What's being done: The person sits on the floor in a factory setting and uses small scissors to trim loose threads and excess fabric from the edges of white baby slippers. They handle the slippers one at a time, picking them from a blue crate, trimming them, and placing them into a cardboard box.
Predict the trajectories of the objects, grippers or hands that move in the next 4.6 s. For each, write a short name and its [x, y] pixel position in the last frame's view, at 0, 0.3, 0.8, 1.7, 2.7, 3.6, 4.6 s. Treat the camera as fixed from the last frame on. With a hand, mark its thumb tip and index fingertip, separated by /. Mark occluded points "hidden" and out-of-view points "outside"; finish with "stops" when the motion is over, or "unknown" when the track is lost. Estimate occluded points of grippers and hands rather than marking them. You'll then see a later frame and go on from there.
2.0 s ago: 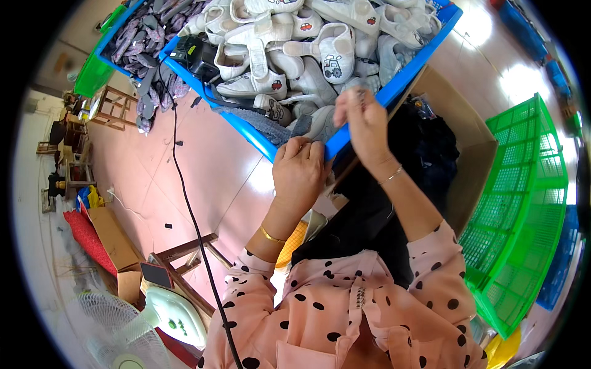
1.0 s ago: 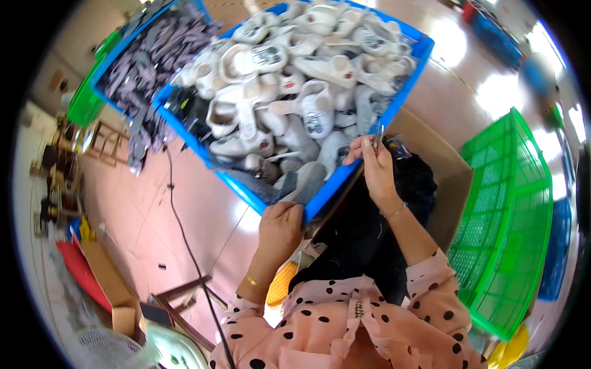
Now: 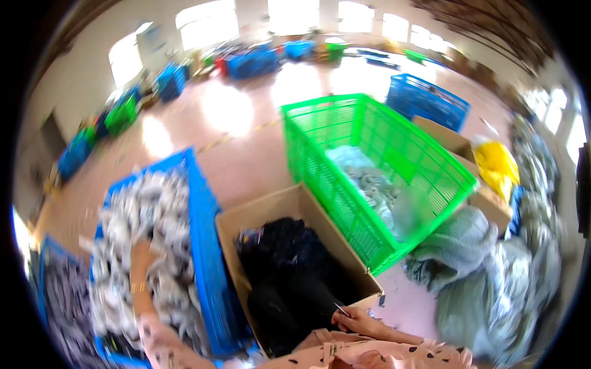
small thread scissors: [343, 311] [345, 284] [330, 284] [331, 317] [330, 315] [322, 314] [335, 307]
white baby slipper with strap: [173, 251] [201, 242] [302, 294] [317, 334] [321, 329] [311, 332] [322, 328]
left hand: [157, 253]/[152, 248] [207, 251]/[201, 241] [310, 304]/[305, 297] [316, 321]/[318, 317] [317, 309]/[316, 308] [301, 322]/[297, 315] [315, 314]/[315, 311]
right hand: [334, 314]/[335, 322] [336, 291]/[331, 298] [319, 298]/[314, 279] [326, 329]/[316, 315] [329, 318]/[343, 314] [318, 321]/[315, 321] [332, 312]/[340, 305]

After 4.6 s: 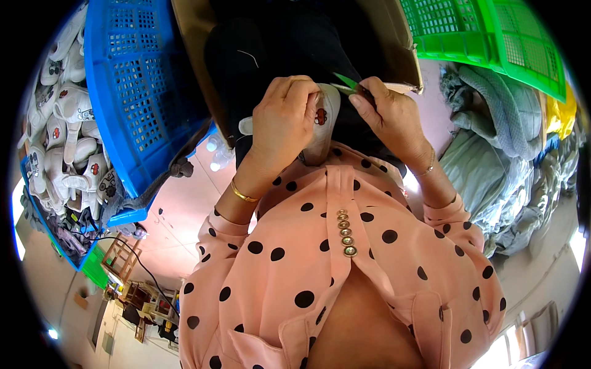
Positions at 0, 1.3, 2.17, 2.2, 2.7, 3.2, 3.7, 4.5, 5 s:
small thread scissors: [356, 89] [362, 111] [366, 109] [364, 108] [373, 115] [363, 113] stops
white baby slipper with strap: [319, 125] [328, 136] [336, 137] [337, 136] [345, 141] [337, 141] [339, 140] [330, 138] [343, 141]
left hand: [313, 94]/[314, 89] [336, 229]/[349, 231] [324, 118]/[324, 113] [325, 119]/[324, 114] [324, 98]/[330, 107] [327, 127]/[327, 116] [326, 122]/[325, 119] [320, 101]/[324, 105] [349, 108]/[342, 128]
right hand: [348, 98]/[365, 89] [351, 132]/[336, 107] [352, 119]/[349, 99] [352, 120]/[350, 100] [356, 131]/[355, 108] [346, 133]/[348, 110] [345, 133]/[344, 112] [347, 130]/[347, 110] [353, 129]/[357, 112]

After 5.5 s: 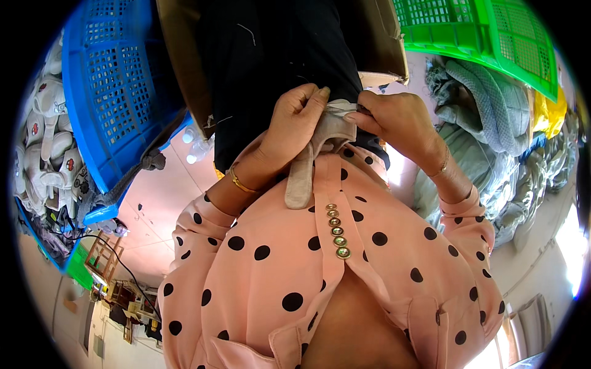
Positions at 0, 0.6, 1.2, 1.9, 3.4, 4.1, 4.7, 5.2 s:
small thread scissors: [351, 109] [344, 96] [336, 85] [342, 68] [343, 65] [348, 72] [344, 65] [342, 61]
white baby slipper with strap: [331, 129] [307, 128] [305, 140] [309, 140] [305, 128] [303, 130] [310, 130] [305, 127]
left hand: [329, 91]/[321, 114] [273, 147]/[284, 110] [305, 123]/[301, 126] [302, 122]/[304, 113] [298, 91]/[300, 90] [268, 97]/[268, 95] [297, 93]/[299, 86] [282, 97]/[281, 85]
right hand: [350, 118]/[372, 112] [338, 107]/[359, 100] [310, 105]/[312, 99] [327, 85]/[321, 90] [325, 78]/[324, 88] [329, 80]/[339, 91] [325, 73]/[332, 84] [323, 72]/[331, 84]

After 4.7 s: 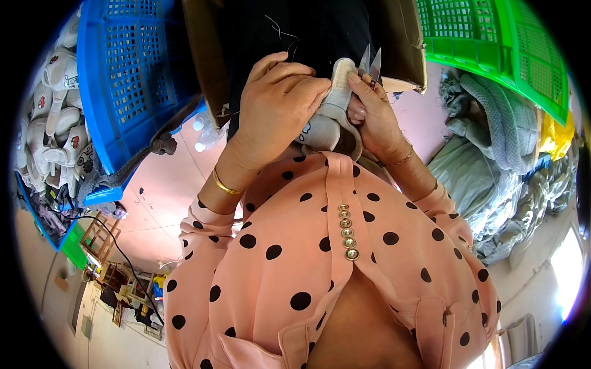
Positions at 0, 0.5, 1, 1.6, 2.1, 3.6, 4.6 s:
small thread scissors: [370, 68] [369, 64] [367, 95] [346, 109] [344, 106] [358, 83] [366, 88]
white baby slipper with strap: [331, 129] [326, 125] [327, 133] [328, 145] [327, 144] [337, 146] [305, 147]
left hand: [322, 91]/[325, 84] [307, 93]/[306, 80] [322, 109]/[318, 103] [324, 121]/[318, 117] [323, 122]/[317, 117] [329, 126]/[322, 121] [315, 108]/[311, 107]
right hand: [350, 74]/[357, 86] [349, 72]/[356, 86] [360, 106]/[378, 93] [346, 121]/[374, 113] [350, 118]/[374, 107] [343, 89]/[344, 85] [352, 106]/[376, 80]

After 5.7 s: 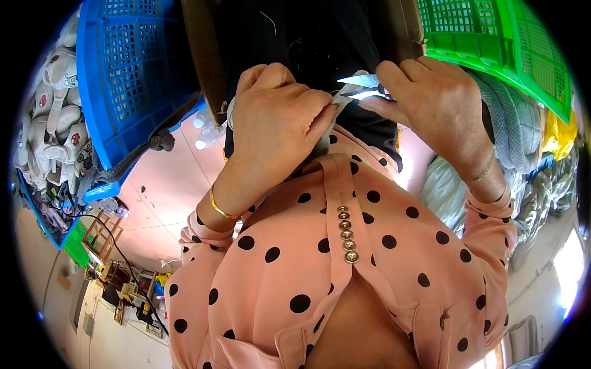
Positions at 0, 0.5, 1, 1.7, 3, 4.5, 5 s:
small thread scissors: [368, 87] [367, 87] [356, 84] [357, 81] [337, 87] [345, 58] [339, 49]
white baby slipper with strap: [326, 132] [328, 130] [322, 128] [320, 127] [292, 132] stops
left hand: [331, 109]/[323, 107] [331, 111]/[325, 107] [322, 109]/[318, 104] [323, 107]/[318, 103] [300, 99]/[297, 90] [308, 90]/[306, 84] [294, 89]/[298, 81]
right hand: [372, 102]/[399, 86] [374, 104]/[398, 84] [349, 99]/[377, 85] [360, 97]/[388, 77] [333, 98]/[370, 92] [326, 73]/[319, 84] [325, 64]/[319, 83]

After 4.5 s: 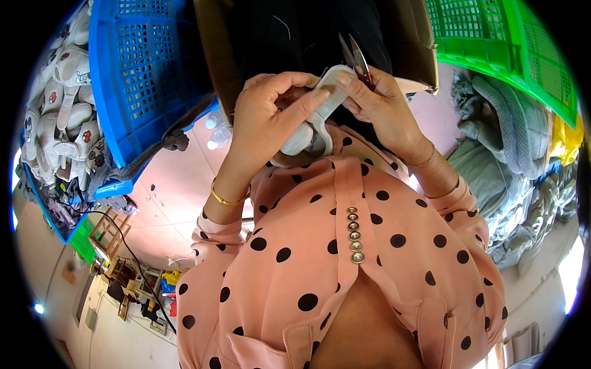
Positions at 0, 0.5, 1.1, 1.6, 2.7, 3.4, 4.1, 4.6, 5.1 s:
small thread scissors: [357, 64] [352, 54] [350, 50] [360, 75] [340, 76] [334, 86] [334, 89] [332, 95] [329, 72]
white baby slipper with strap: [307, 135] [307, 132] [300, 125] [302, 126] [299, 133] [305, 132] [308, 131] [309, 139] [274, 93]
left hand: [322, 94]/[319, 88] [308, 93]/[312, 86] [299, 84]/[298, 77] [312, 85]/[312, 81] [303, 90]/[303, 88] [290, 79]/[297, 89] [288, 85]/[295, 95] [285, 96]/[297, 100] [312, 109]/[308, 89]
right hand: [339, 78]/[332, 88] [338, 69]/[332, 88] [331, 66]/[330, 86] [350, 87]/[369, 79] [340, 89]/[356, 91] [326, 97]/[348, 79] [329, 102]/[352, 83] [321, 111]/[339, 93] [310, 104]/[327, 60]

